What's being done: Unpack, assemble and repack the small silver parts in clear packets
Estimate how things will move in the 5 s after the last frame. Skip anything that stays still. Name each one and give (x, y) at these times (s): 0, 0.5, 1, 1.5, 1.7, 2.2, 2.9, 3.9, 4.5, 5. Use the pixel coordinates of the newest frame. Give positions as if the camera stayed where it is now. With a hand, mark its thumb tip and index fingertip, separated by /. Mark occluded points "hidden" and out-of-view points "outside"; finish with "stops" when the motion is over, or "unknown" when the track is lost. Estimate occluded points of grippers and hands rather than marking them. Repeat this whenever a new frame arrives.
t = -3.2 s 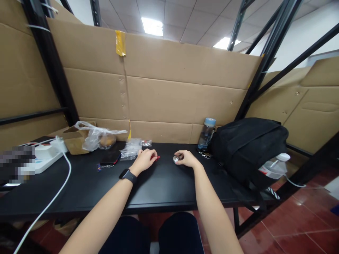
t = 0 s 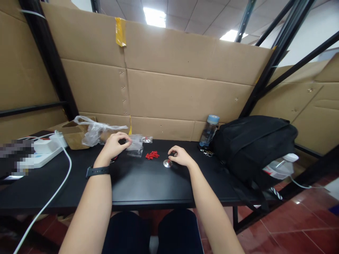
round silver disc: (167, 164) (167, 164) (167, 164) (167, 164) (167, 164) (167, 164) (167, 164) (167, 163) (171, 145) (166, 149)
round silver disc: hidden (177, 157) (177, 156) (177, 155) (177, 155) (171, 147) (165, 147) (162, 152) (160, 147) (164, 149)
small clear plastic packet: (136, 143) (167, 147) (167, 143) stops
small red plastic piece: (169, 162) (169, 162) (169, 162) (169, 162) (169, 162) (169, 162) (169, 162) (169, 161) (172, 145) (168, 148)
small red plastic piece: hidden hidden hidden (156, 153) (156, 150) (160, 146) (162, 147) (160, 150) (159, 147) (161, 148)
left hand: (132, 142)/(131, 142) (163, 139)/(164, 136) (155, 155)/(155, 153) (155, 153)/(155, 155) (156, 149)/(157, 151) (161, 147)/(161, 148) (162, 148)/(162, 148) (161, 151)/(162, 152) (161, 147)/(161, 148) (162, 148)/(163, 149)
right hand: (170, 158)/(169, 155) (177, 156)/(177, 152) (177, 160)/(176, 153) (177, 161)/(176, 153) (177, 161)/(176, 154) (168, 151)/(169, 144) (164, 149)/(165, 150) (168, 162)/(168, 158) (171, 143)/(173, 145) (165, 148)/(167, 146)

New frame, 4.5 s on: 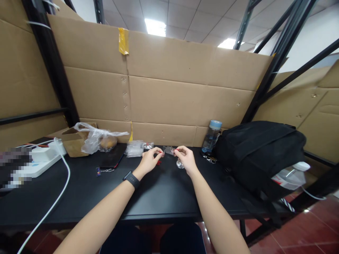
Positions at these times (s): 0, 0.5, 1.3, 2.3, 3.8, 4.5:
round silver disc: (174, 152) (168, 157) (186, 149) (175, 168) (170, 163) (170, 165)
round silver disc: (162, 154) (166, 156) (186, 149) (175, 168) (169, 163) (168, 165)
small clear plastic packet: (169, 150) (169, 150) (170, 150) (167, 163) (169, 167) (170, 165)
small red plastic piece: (175, 152) (170, 155) (184, 148) (175, 167) hidden hidden
small red plastic piece: (160, 154) (163, 155) (184, 148) (175, 167) hidden hidden
left hand: (163, 154)/(163, 155) (165, 156)/(165, 156) (164, 152)/(165, 147) (162, 178)/(169, 176) (163, 171)/(168, 165) (163, 166)/(165, 163)
right hand: (174, 150)/(175, 152) (168, 156)/(170, 153) (182, 151)/(184, 145) (172, 177)/(175, 172) (176, 163)/(172, 161) (175, 166)/(172, 158)

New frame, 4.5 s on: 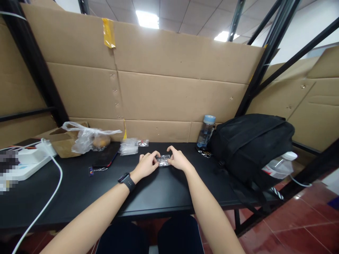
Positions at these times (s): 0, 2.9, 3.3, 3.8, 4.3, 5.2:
round silver disc: (164, 161) (156, 143) stops
round silver disc: (163, 161) (156, 143) stops
small clear plastic packet: (164, 161) (156, 143) stops
right hand: (169, 161)/(166, 154) (166, 151)/(164, 147) (175, 163)/(172, 154) stops

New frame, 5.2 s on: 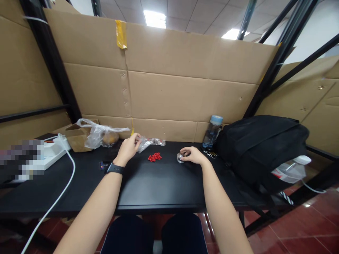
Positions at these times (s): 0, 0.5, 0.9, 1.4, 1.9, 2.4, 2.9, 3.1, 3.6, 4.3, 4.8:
round silver disc: (181, 157) (181, 155) (181, 155) (178, 148) (173, 146) (174, 147) (174, 148) (172, 150) (173, 167) stops
small clear plastic packet: (143, 144) (172, 147) (175, 148) (175, 148) (175, 148) (175, 148) (175, 148) (175, 148) (175, 148) (168, 148) (165, 146)
small red plastic piece: hidden hidden (159, 154) (162, 147) (168, 146) (170, 146) (170, 148) (171, 148) (175, 164) stops
left hand: (141, 142)/(142, 140) (166, 145)/(170, 144) (157, 154)/(159, 154) (162, 148)/(162, 148) (167, 147)/(168, 147) (168, 147)/(168, 147) (169, 148)/(170, 149) (165, 145)/(168, 146) (165, 154)/(173, 153) (163, 151)/(165, 150) (157, 148)/(160, 148)
right hand: (182, 160)/(180, 153) (180, 160)/(179, 153) (180, 159)/(179, 153) (175, 151)/(176, 145) (169, 151)/(171, 144) (170, 150)/(172, 147) (172, 147)/(172, 151) (172, 149)/(172, 152) (175, 161)/(176, 162) (180, 158)/(178, 156) (181, 163)/(178, 156)

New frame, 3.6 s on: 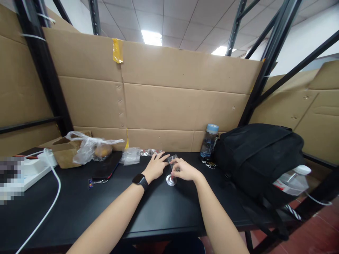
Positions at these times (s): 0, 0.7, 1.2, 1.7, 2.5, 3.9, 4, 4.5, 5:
round silver disc: hidden (178, 171) (178, 170) (177, 166) (173, 157) (171, 159) (170, 159) (169, 160) (167, 167)
small clear plastic packet: (173, 159) (165, 159) (161, 157) (161, 157) hidden hidden hidden hidden hidden
small red plastic piece: hidden hidden hidden hidden (164, 156) (166, 157) (166, 158) (167, 159) (169, 166)
left hand: (161, 166)/(170, 164) (159, 162)/(162, 161) (153, 160)/(156, 159) (160, 167)/(160, 170) (163, 157)/(166, 157) (165, 158)/(166, 158) (165, 157)/(166, 159) (166, 159)/(167, 161) (169, 169)/(170, 166)
right hand: (172, 174)/(173, 175) (177, 170)/(175, 168) (178, 175)/(176, 168) (176, 171)/(174, 164) (171, 162)/(172, 154) (167, 163)/(169, 159) (168, 161)/(168, 158) (168, 161)/(168, 163) (171, 166)/(169, 166)

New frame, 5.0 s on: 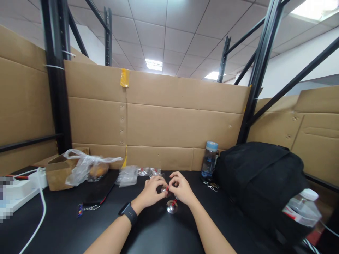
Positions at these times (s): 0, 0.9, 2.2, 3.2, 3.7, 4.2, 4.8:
round silver disc: (172, 207) (168, 186) (168, 179) (173, 176) (176, 175) stops
round silver disc: (165, 190) (164, 185) (166, 178) (173, 176) (176, 176) stops
small clear plastic packet: hidden hidden hidden (159, 178) (164, 181) (165, 185) (165, 185)
small red plastic piece: (174, 202) (171, 185) hidden (169, 176) (173, 177) stops
small red plastic piece: (168, 189) (161, 184) hidden (169, 176) (173, 177) stops
left hand: (167, 192)/(169, 189) (162, 185)/(162, 186) (164, 178)/(165, 177) (154, 182)/(158, 175) (162, 192)/(163, 190) (165, 195)/(169, 193) (161, 198)/(168, 197)
right hand: (170, 188)/(168, 189) (172, 187)/(170, 188) (169, 179)/(169, 172) (173, 178)/(174, 170) (175, 177)/(177, 170) (177, 175)/(180, 173) (175, 179)/(175, 169)

